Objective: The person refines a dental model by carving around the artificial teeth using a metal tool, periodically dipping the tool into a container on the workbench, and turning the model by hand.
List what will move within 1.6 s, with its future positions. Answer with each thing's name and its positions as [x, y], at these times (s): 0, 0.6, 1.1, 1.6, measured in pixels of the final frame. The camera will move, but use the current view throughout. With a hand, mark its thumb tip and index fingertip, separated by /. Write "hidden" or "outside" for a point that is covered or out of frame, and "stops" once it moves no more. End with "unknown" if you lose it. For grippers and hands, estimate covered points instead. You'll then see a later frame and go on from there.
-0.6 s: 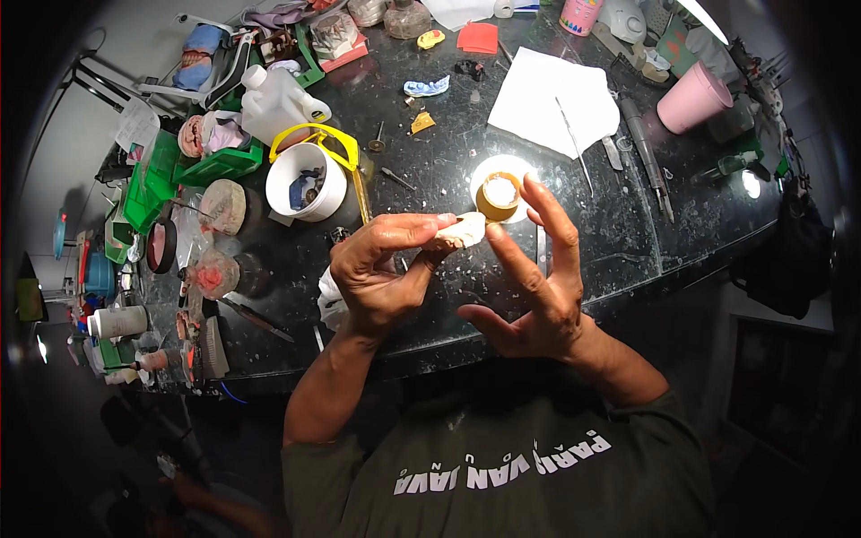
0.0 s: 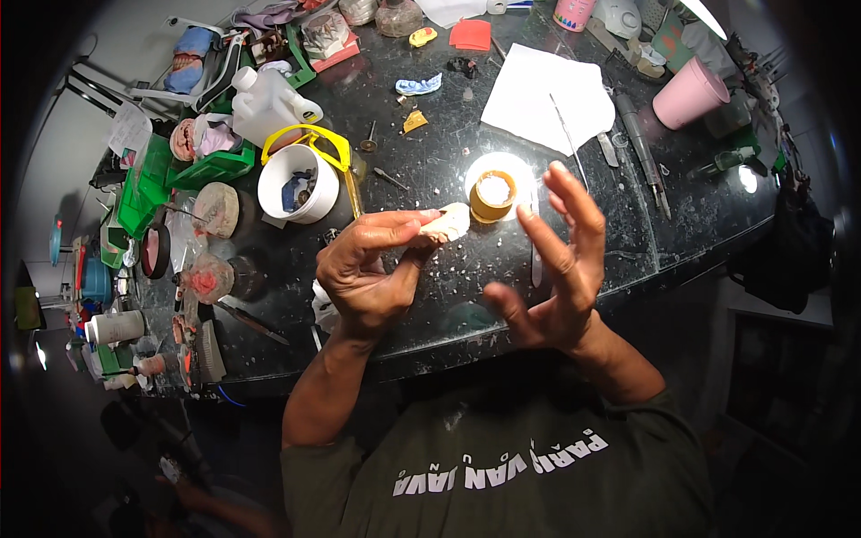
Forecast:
dental model with artificial teeth: [445, 225] [463, 255] [451, 266] [446, 267]
left hand: [433, 239]/[415, 225] [457, 241]/[449, 225] [450, 248]/[443, 233] [441, 255]/[437, 227]
right hand: [487, 278]/[509, 204] [603, 172]/[607, 148] [583, 145]/[590, 131] outside

